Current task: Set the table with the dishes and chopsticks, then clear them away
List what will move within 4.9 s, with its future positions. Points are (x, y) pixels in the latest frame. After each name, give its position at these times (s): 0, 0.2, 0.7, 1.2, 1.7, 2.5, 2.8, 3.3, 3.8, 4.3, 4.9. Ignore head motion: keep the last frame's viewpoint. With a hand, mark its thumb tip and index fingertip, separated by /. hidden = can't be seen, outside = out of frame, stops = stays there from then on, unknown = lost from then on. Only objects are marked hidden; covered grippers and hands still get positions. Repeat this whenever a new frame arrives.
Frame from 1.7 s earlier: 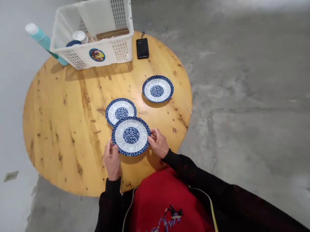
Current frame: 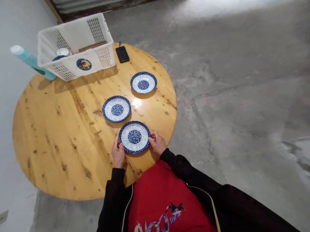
left hand: (123, 142)/(120, 135) (123, 143)/(121, 136) (122, 143)/(120, 137) (117, 146)/(115, 143) (118, 150)/(117, 146) (111, 157)/(113, 152) (124, 155)/(124, 151) (127, 146)/(126, 150) (124, 144)/(124, 148) (117, 142)/(119, 144) (122, 141)/(121, 147)
right hand: (149, 138)/(149, 137) (150, 137)/(149, 137) (155, 117)/(152, 110) (151, 107)/(148, 102) (157, 119)/(157, 115) (131, 173)/(127, 170) (142, 156)/(143, 157) (147, 141)/(149, 143) (147, 138)/(148, 141) (164, 127)/(164, 129) (146, 136)/(146, 137)

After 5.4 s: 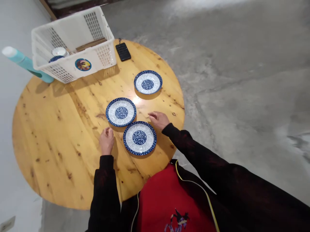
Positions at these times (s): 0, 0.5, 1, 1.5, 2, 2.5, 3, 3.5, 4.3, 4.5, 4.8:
blue and white patterned plate: (121, 112) (121, 113) (112, 106) (110, 158) (97, 197) (85, 188) (90, 171) (88, 170) (81, 169) stops
left hand: (112, 129)/(113, 129) (110, 121)/(109, 117) (102, 116)/(93, 111) (97, 168)/(89, 161) (80, 207)/(84, 193) (71, 198)/(73, 188) (77, 178)/(79, 171) (73, 173)/(79, 165) (67, 167)/(74, 160) unknown
right hand: (150, 118)/(147, 117) (137, 110)/(134, 109) (131, 108)/(132, 106) (128, 155)/(130, 156) (114, 197)/(113, 197) (102, 188)/(102, 189) (126, 158)/(128, 159) (100, 176)/(102, 170) (93, 179)/(93, 172) stops

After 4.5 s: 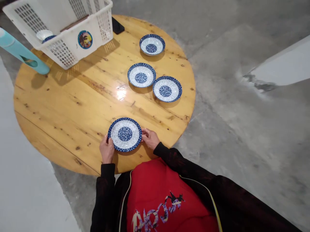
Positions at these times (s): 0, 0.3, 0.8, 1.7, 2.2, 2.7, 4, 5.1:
blue and white patterned plate: (167, 89) (167, 89) (167, 89) (167, 89) (167, 89) (165, 89) (164, 96) (164, 96)
right hand: (142, 137)/(138, 133) (141, 137)/(138, 132) (141, 137)/(138, 134) (138, 137)/(137, 134) (164, 107)/(166, 110) (164, 99)/(166, 99) (143, 101)/(144, 101) unknown

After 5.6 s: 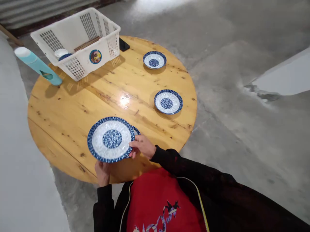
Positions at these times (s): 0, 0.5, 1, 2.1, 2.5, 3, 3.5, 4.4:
blue and white patterned plate: (135, 133) (135, 133) (135, 133) (135, 133) (135, 133) (135, 133) (135, 133) (122, 140)
blue and white patterned plate: (112, 139) (111, 174) (113, 190) (61, 131) (62, 123) (61, 120) (63, 117) (63, 117)
right hand: (127, 145)/(130, 145) (128, 174)/(130, 173) (130, 183)/(132, 180) (76, 136)/(80, 137) (75, 129)/(79, 130) (75, 128)/(80, 131) (82, 161)/(84, 160) (131, 149)/(134, 148)

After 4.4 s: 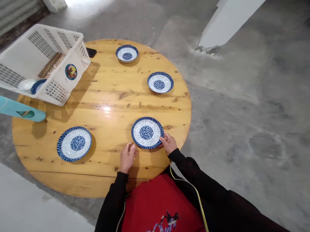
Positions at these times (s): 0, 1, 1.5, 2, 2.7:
left hand: (134, 145)/(135, 146) (135, 151)/(136, 153) (117, 176)/(119, 175) (118, 175)/(121, 174) (210, 165)/(210, 164)
right hand: (158, 137)/(158, 136) (163, 140)/(162, 139) (162, 142)/(164, 145) (161, 140)/(162, 142) (223, 158)/(217, 158)

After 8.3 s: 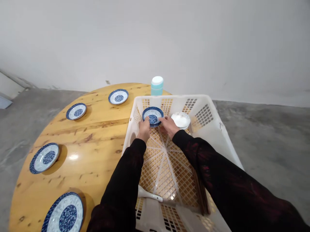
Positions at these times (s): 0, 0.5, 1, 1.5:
stack of small blue and white dishes: (153, 117) (155, 120) outside outside
left hand: (149, 115)/(147, 119) (151, 122)/(148, 119) outside/(107, 203) outside

